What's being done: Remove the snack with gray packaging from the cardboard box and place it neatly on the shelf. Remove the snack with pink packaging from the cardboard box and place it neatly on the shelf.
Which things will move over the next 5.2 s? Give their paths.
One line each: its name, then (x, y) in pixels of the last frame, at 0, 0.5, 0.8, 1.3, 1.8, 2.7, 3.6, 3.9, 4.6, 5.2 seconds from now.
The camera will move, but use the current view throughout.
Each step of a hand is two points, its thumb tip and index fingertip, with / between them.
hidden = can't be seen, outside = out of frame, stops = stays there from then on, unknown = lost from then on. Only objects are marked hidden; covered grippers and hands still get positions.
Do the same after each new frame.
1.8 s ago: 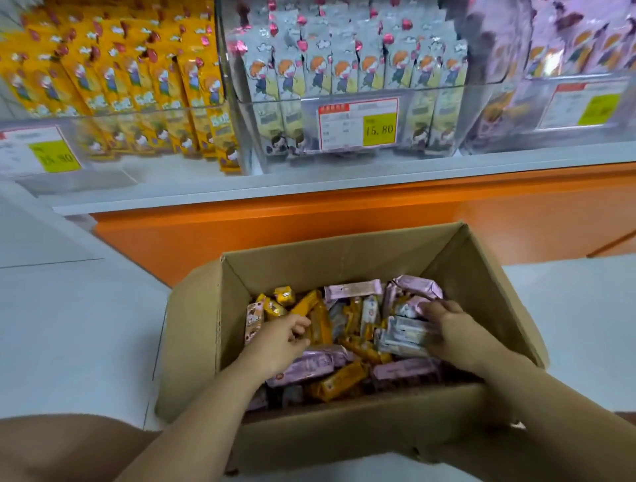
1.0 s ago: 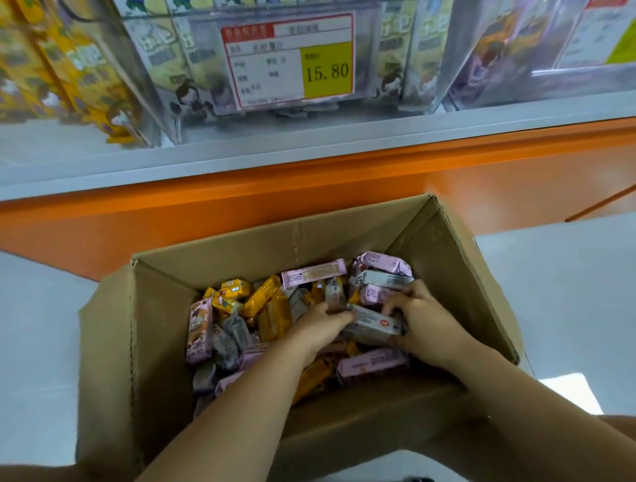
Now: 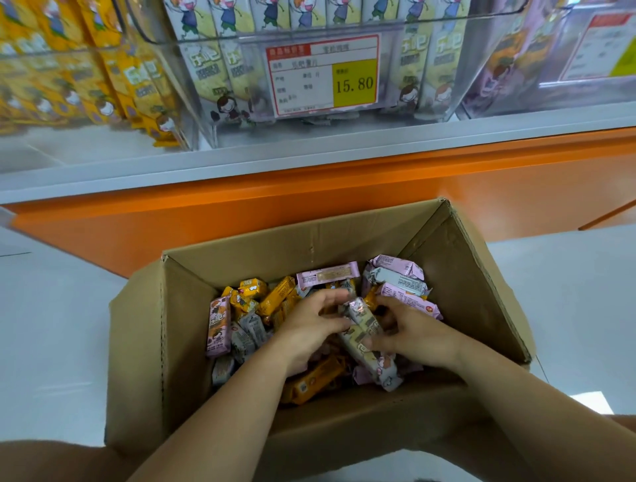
pair of gray snack packs: (365, 338) (371, 286) (408, 238) (360, 104) outside (201, 36) (218, 69) stops
pair of pink snack packs: (273, 364) (273, 364) (273, 364) (273, 364) (273, 364) (273, 364) (273, 364) (273, 364) (286, 362) (284, 362)
pink snack pack: (409, 301) (409, 301) (409, 301) (409, 301) hidden hidden hidden (383, 287) (371, 298) (342, 301)
left hand: (350, 322)/(353, 292) (344, 272)/(346, 229) (362, 205)/(368, 144) (288, 71)/outside unknown
right hand: (362, 338)/(364, 305) (375, 296)/(361, 248) (429, 282)/(424, 199) (372, 120)/outside unknown

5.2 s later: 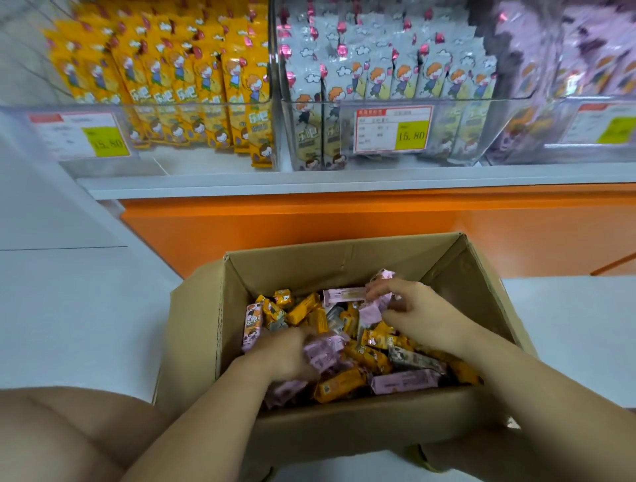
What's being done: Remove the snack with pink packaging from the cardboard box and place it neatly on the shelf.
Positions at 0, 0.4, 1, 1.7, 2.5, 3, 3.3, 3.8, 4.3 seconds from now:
pair of pink snack packs: (320, 356) (349, 284) (344, 111) (265, 51) (590, 22) (586, 48) (599, 66) outside outside
pink snack pack: (374, 308) (424, 264) (469, 124) outside (569, 60) (505, 132) (501, 122) stops
left hand: (321, 376)/(320, 329) (363, 281)/(344, 238) (356, 124)/(335, 47) (290, 55)/outside (589, 35)/outside (615, 54)/(553, 6) (628, 80)/(579, 37) outside outside
right hand: (380, 311)/(363, 301) (422, 276)/(411, 252) (474, 166)/(510, 65) outside (593, 55)/outside (570, 67)/(539, 53) outside outside outside

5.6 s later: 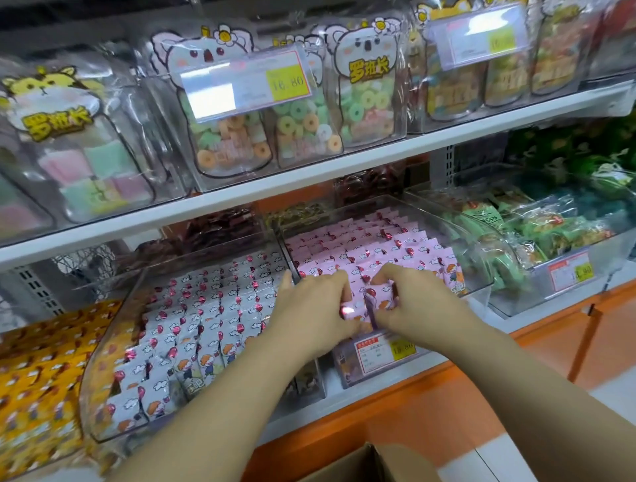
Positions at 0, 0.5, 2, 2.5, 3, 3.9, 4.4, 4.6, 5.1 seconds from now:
pair of pink snack packs: (363, 308) (360, 306) (363, 309) (360, 317) (346, 337) hidden hidden hidden hidden
left hand: (367, 315)/(344, 298) (363, 312)/(345, 293) (355, 268)/(359, 266) (371, 302)/(359, 279) (299, 428)/(311, 411) outside outside outside outside
right hand: (371, 304)/(369, 275) (373, 297)/(359, 268) (370, 297)/(369, 272) (385, 296)/(372, 281) (360, 455)/(354, 413) outside outside outside outside

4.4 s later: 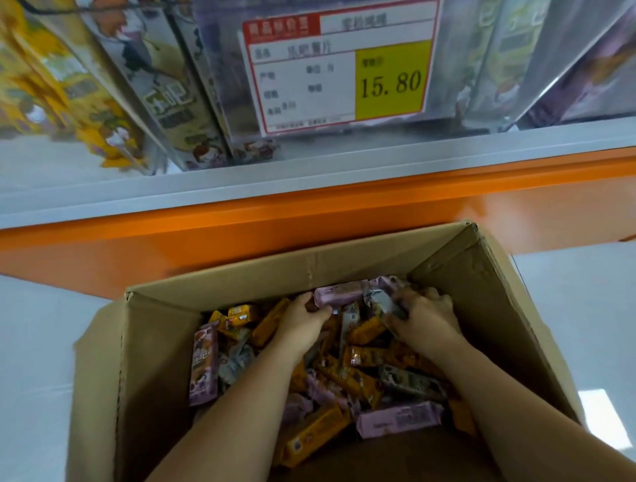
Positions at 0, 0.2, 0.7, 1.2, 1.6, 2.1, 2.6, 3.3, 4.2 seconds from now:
pink snack pack: (341, 293) (351, 291) (346, 318) (346, 318) (346, 318) (390, 337) hidden hidden outside
pink snack pack: (390, 284) (393, 286) (379, 314) (390, 306) (365, 309) (394, 271) (607, 148) outside outside
gray snack pack: (384, 304) (381, 313) (364, 357) (364, 357) (364, 357) (364, 357) (364, 357) hidden hidden
left hand: (329, 305)/(324, 292) (335, 294)/(329, 290) (327, 313)/(322, 304) (330, 317)/(321, 303) (355, 307)/(342, 310) (389, 373)/(377, 304) outside unknown
right hand: (388, 308)/(390, 290) (381, 314)/(387, 300) (385, 332)/(387, 318) (410, 330)/(404, 308) (380, 329)/(376, 304) (432, 319)/(420, 275) outside unknown

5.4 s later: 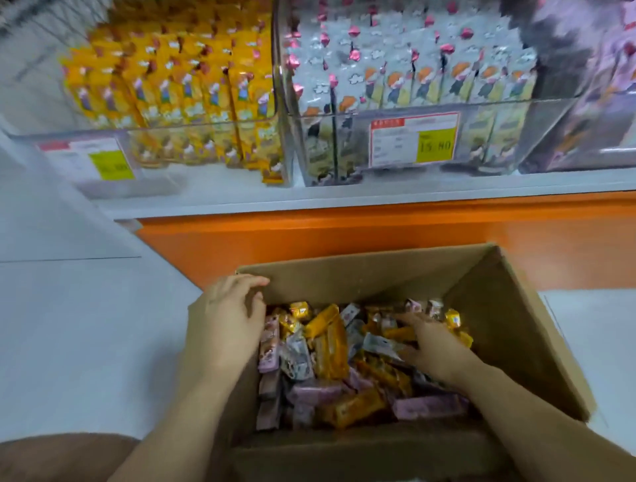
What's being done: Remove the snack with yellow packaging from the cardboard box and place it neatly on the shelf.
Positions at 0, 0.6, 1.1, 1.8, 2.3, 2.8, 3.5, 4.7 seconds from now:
gray snack pack: (384, 348) (371, 331) (363, 305) (501, 171) outside (383, 86) hidden hidden
pair of yellow snack packs: (332, 348) (332, 348) (347, 313) (352, 198) (281, 92) (244, 77) (222, 65) (175, 64)
left hand: (257, 293)/(269, 280) (263, 290)/(272, 280) (335, 331)/(339, 273) (378, 208)/(353, 93) (280, 57)/outside (207, 31)/outside (217, 46)/outside (84, 40)/(99, 31)
right hand: (396, 345)/(390, 309) (365, 343)/(364, 324) (335, 317)/(343, 300) (458, 175)/(489, 82) outside (384, 96)/(391, 95) outside (98, 86)/(45, 73)

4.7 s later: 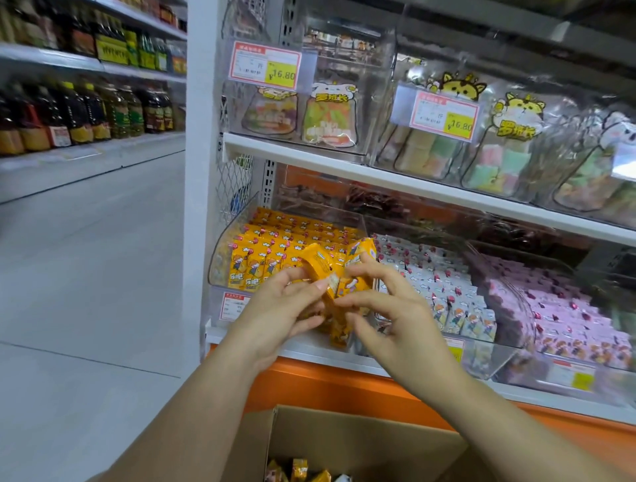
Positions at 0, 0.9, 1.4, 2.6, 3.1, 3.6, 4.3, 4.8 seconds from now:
pair of yellow snack packs: (336, 283) (344, 278) (318, 254) (314, 315) stops
left hand: (326, 280)/(322, 271) (346, 294)/(316, 231) (309, 245)/(307, 212) (330, 429)/(340, 416) outside/(297, 451) outside/(323, 462) (330, 470)/(329, 474) (330, 481)/(310, 462)
right hand: (347, 311)/(332, 303) (359, 289)/(362, 268) (333, 248)/(340, 200) (405, 450)/(393, 428) outside outside outside outside

